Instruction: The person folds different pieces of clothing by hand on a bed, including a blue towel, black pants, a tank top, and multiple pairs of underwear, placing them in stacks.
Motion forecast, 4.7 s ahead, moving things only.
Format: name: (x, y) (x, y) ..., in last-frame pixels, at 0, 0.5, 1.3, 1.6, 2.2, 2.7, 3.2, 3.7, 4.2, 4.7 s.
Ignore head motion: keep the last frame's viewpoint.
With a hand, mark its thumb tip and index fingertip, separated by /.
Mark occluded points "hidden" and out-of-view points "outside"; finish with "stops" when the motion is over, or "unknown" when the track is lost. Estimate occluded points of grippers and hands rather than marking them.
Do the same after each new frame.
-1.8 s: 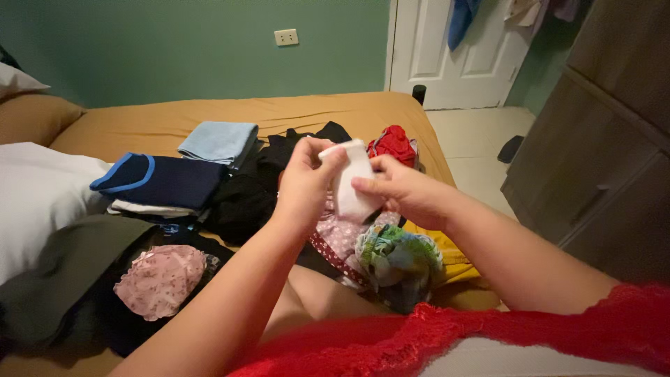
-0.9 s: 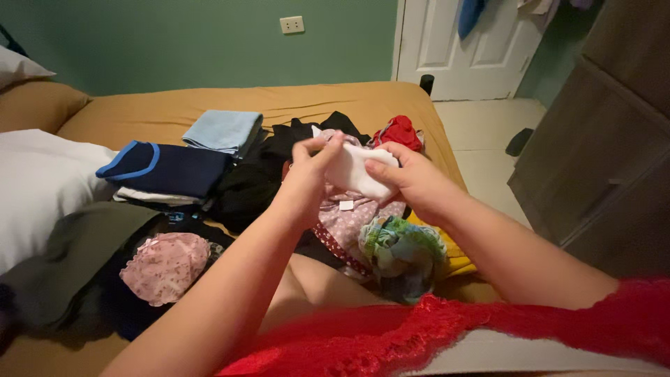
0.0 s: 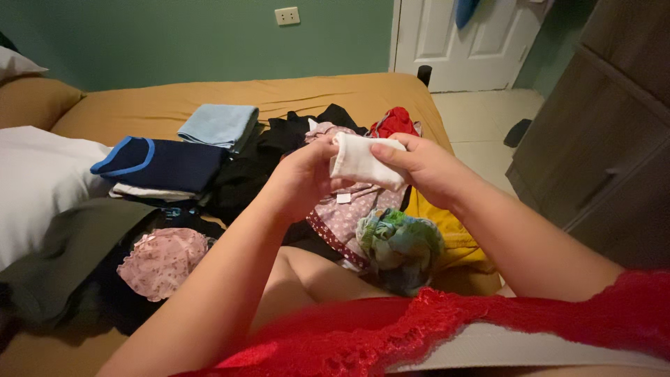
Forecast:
folded white socks: (366, 160) (372, 182) (354, 169) (349, 167) (354, 176) (331, 151) (269, 163) (221, 111) (210, 116) (214, 118)
left hand: (334, 140)/(351, 136) (355, 168)/(360, 160) (338, 131)/(349, 140) (323, 129)/(312, 136) (353, 161)/(346, 157) (306, 148)/(324, 157) (272, 180)/(256, 168) (230, 129)/(222, 119) (248, 124)/(237, 115) (333, 184)/(320, 165)
right hand: (379, 144)/(370, 153) (370, 170)/(366, 167) (359, 163)/(359, 161) (352, 172)/(346, 165) (363, 181)/(370, 172) (356, 157)/(352, 153) (312, 200)/(306, 169) (325, 230)/(317, 201) (328, 234)/(321, 203) (327, 229)/(326, 206)

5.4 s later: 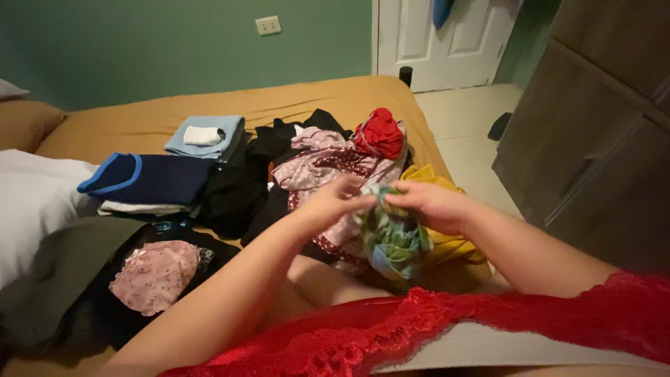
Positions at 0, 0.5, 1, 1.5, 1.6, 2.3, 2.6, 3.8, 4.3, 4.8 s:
green and blue tie-dye shorts: (392, 232) (390, 166) (367, 167) (383, 162) (380, 160) (367, 205) (378, 212) (370, 182) (382, 179) (374, 202)
left hand: (368, 202)/(359, 187) (311, 128)/(302, 119) (268, 134)/(284, 136) (271, 116)/(288, 109) (277, 119)/(290, 117) (300, 207)/(297, 198) (328, 203)/(322, 211) (333, 161)/(332, 157) (293, 208)/(287, 207) (299, 206)/(296, 201)
right hand: (390, 197)/(380, 198) (469, 123)/(465, 114) (455, 126)/(437, 128) (472, 87)/(440, 88) (478, 77)/(445, 80) (447, 252)/(440, 248) (433, 183)/(422, 201) (433, 229)/(434, 223) (441, 237)/(443, 232) (454, 229)/(456, 225)

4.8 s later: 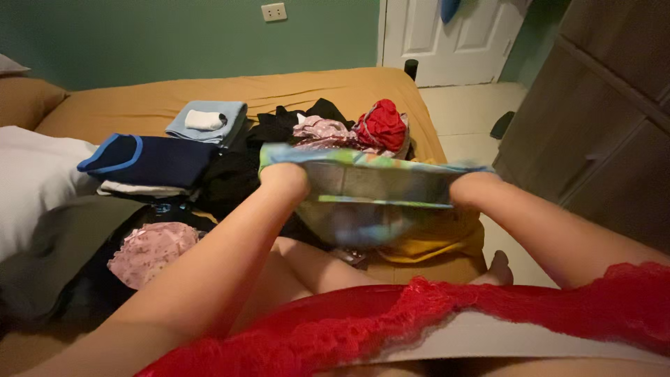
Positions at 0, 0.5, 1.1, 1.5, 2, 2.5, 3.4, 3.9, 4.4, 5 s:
green and blue tie-dye shorts: (375, 191) (379, 163) (370, 169) (377, 184) (369, 173) (374, 177) (379, 196) (356, 199) (359, 197) (354, 190)
left hand: (299, 193)/(296, 188) (307, 186)/(296, 186) (240, 43)/(252, 73) (268, 72)/(288, 87) (302, 115)/(288, 108) (304, 112)/(274, 125) (304, 132)/(307, 127) (351, 136)/(368, 120) (350, 122)/(361, 112) (272, 116)/(270, 118)
right hand: (454, 219)/(457, 215) (467, 220)/(460, 216) (482, 105)/(459, 120) (461, 119)/(453, 122) (460, 122)/(462, 112) (475, 125)/(476, 127) (452, 119)/(437, 131) (374, 138)/(371, 138) (368, 192)/(361, 170) (425, 123)/(417, 120)

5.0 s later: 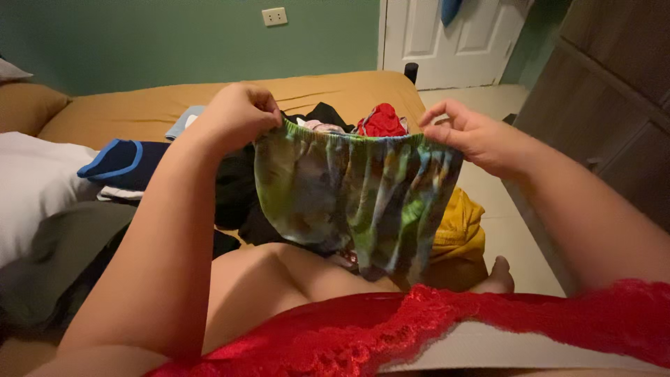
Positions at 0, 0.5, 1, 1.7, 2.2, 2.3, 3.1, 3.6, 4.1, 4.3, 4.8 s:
green and blue tie-dye shorts: (356, 196) (379, 194) (367, 202) (382, 177) (393, 166) (393, 167) (398, 179) (359, 187) (417, 169) (426, 145) (432, 163)
left hand: (275, 122)/(273, 123) (293, 103)/(301, 99) (387, 135)/(375, 135) (344, 117)/(340, 115) (338, 104)/(331, 98) (338, 106)/(333, 100) (350, 117)/(357, 124) (387, 122)/(376, 101) (347, 157)/(352, 141) (357, 161)/(373, 152) (393, 170)/(401, 137)
right hand: (427, 130)/(419, 127) (446, 112)/(440, 115) (386, 133)/(389, 130) (414, 139)/(412, 123) (415, 110)/(413, 102) (429, 104)/(424, 83) (406, 127)/(392, 119) (377, 154)/(371, 132) (421, 61)/(413, 78) (423, 58)/(401, 53) (419, 68)/(396, 66)

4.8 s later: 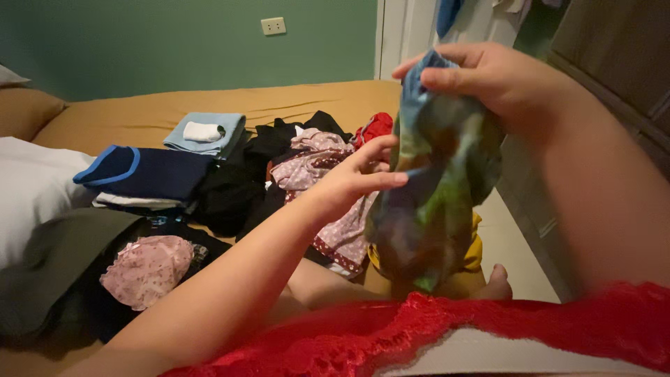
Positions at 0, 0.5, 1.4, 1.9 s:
green and blue tie-dye shorts: (434, 173) (421, 170) (415, 170) (403, 186)
left hand: (396, 179)/(403, 147) (366, 142)/(382, 150) (325, 226)/(327, 217) (394, 142)/(399, 125)
right hand: (425, 81)/(402, 78) (436, 121)/(424, 98) (439, 81)/(430, 84) (419, 173)/(414, 142)

